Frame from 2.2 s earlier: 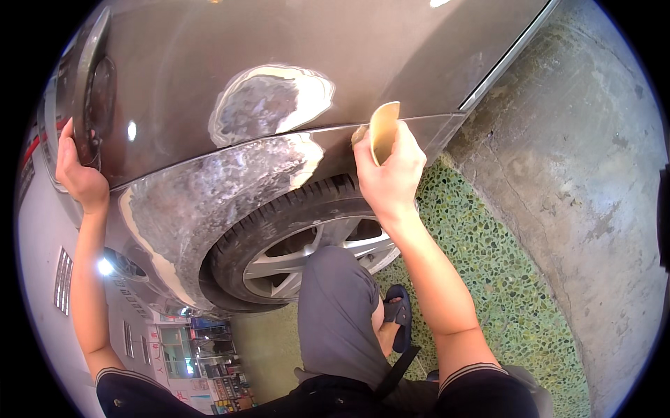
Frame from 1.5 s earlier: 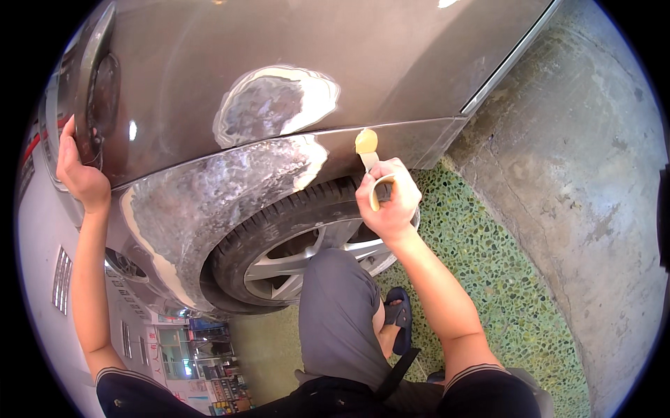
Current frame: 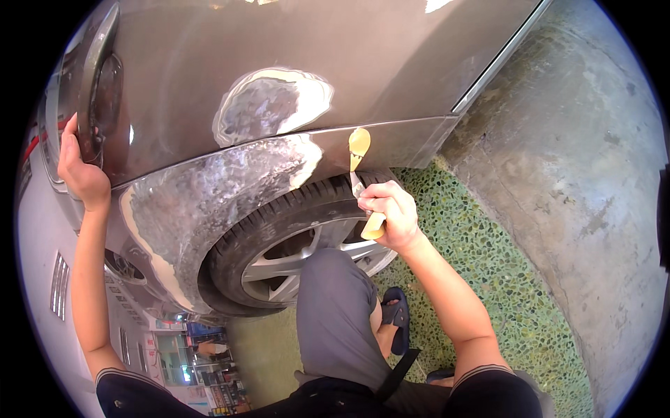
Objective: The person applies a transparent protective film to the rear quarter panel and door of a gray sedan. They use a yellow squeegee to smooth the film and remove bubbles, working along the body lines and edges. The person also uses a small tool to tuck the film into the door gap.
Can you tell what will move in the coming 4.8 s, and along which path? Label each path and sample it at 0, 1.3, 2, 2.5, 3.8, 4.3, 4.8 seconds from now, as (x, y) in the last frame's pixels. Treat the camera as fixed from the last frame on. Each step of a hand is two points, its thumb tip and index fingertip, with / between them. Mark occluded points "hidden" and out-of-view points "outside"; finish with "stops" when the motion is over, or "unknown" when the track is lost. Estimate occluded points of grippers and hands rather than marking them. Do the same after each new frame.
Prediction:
yellow half-moon squeegee: (374, 225) (372, 156) (346, 187) (355, 160) (362, 192) (369, 134) (377, 127)
scrap of transparent film: (357, 184) hidden (354, 160) hidden hidden hidden hidden
right hand: (357, 213)/(367, 202) (344, 159)/(357, 152) (328, 183)/(356, 156) (348, 164)/(357, 153) (350, 167)/(355, 166) (374, 137)/(375, 120) (370, 136)/(383, 119)

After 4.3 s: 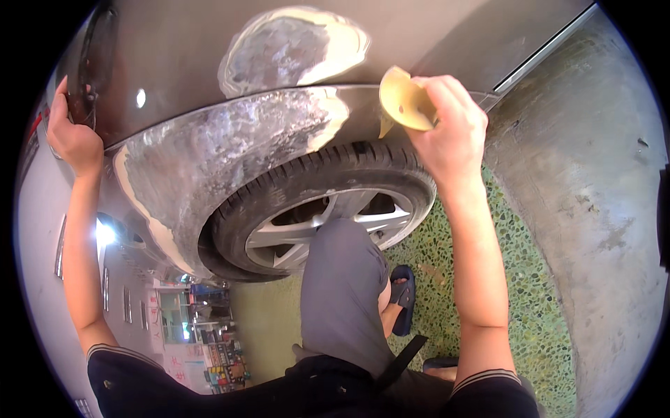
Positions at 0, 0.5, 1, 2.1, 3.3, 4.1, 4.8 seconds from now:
yellow half-moon squeegee: (404, 100) (414, 93) (430, 109) (423, 133) (402, 138) (420, 138) (409, 141)
right hand: (409, 104)/(413, 85) (405, 103)/(422, 85) (402, 115)/(417, 117) (384, 135)/(403, 138) (379, 148)/(393, 138) (384, 139)/(406, 136) (393, 136)/(400, 139)

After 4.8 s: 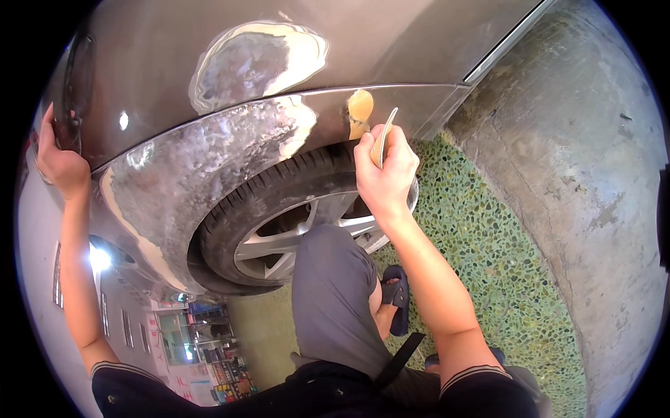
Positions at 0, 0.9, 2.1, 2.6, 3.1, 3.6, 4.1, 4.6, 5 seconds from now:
yellow half-moon squeegee: (382, 139) (420, 143) (426, 145) (428, 120) (318, 204) (433, 130) (378, 113) (382, 117) (378, 100)
scrap of transparent film: hidden (391, 114) (391, 104) (390, 100) (275, 104) (616, 102) stops
right hand: (365, 135)/(373, 138) (380, 136)/(410, 117) (426, 116)/(413, 117) (396, 104)/(398, 95) (304, 179)/(295, 169) (400, 119)/(427, 115) (384, 102)/(383, 84) (378, 105)/(380, 86) (388, 105)/(378, 82)

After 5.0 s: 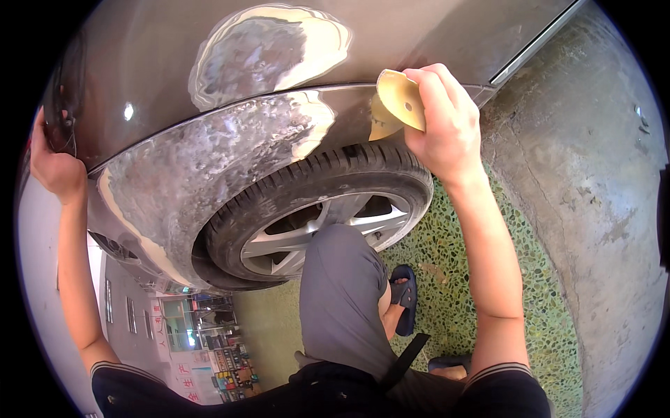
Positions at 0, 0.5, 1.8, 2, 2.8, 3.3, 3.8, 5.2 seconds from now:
yellow half-moon squeegee: (402, 99) (411, 97) (401, 103) (393, 93) (448, 106) (403, 99) (444, 97) (365, 121)
right hand: (412, 104)/(404, 80) (396, 100)/(411, 77) (396, 104)/(405, 80) (395, 109)/(406, 83) (425, 86)/(442, 82) (404, 102)/(411, 80) (422, 90)/(441, 73) (368, 144)/(382, 128)

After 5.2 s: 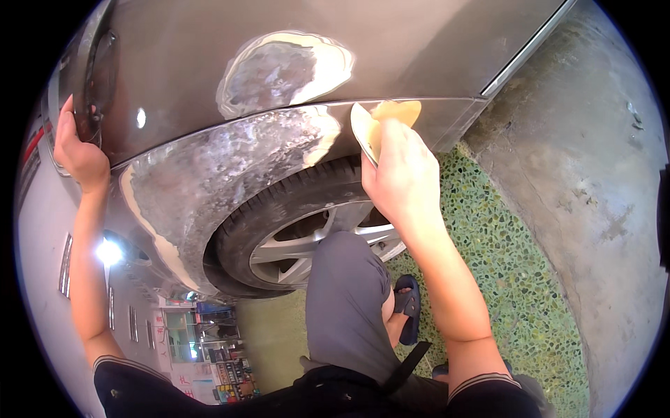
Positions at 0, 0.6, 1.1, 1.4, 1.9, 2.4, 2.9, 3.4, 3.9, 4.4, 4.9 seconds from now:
yellow half-moon squeegee: (366, 133) (364, 147) (373, 150) (373, 135) (479, 182) (592, 286) hidden (638, 298) (566, 174) (530, 233) (530, 233)
gray car door: (307, 37) (307, 37) (276, 24) (272, 8) outside hidden hidden hidden hidden hidden hidden
left hand: (68, 120)/(79, 93) (70, 116)/(84, 88) (76, 105)/(86, 85) (93, 80)/(106, 75) unknown
right hand: (369, 154)/(382, 139) (361, 152)/(377, 137) (362, 148)/(375, 138) (357, 127)/(378, 125) (495, 152)/(488, 140) (612, 231)/(618, 204) unknown

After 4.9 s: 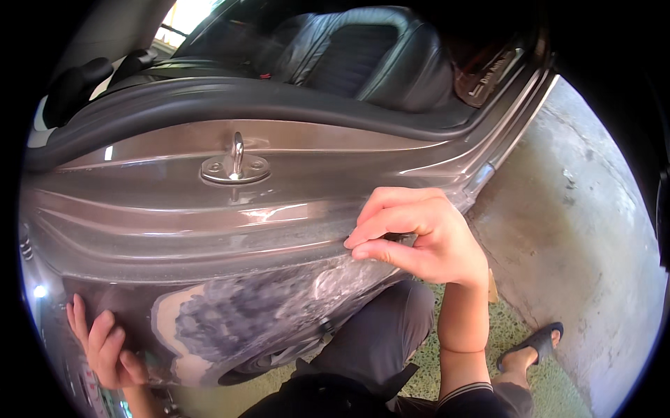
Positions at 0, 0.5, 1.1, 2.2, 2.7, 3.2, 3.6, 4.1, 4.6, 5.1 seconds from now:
left hand: (122, 349)/(110, 324) (117, 353)/(114, 338) (113, 353)/(111, 343) (145, 326)/(80, 269) (279, 309)/(248, 283) (325, 297)/(330, 257) (332, 284)/(333, 261) (338, 265)/(342, 249) (332, 264)/(335, 255) (311, 253)/(321, 242)
right hand: (358, 255)/(352, 245) (357, 263)/(355, 251) (354, 257)/(354, 250) (247, 309)/(210, 272) (376, 272)/(364, 251) (403, 259)/(400, 240) stops

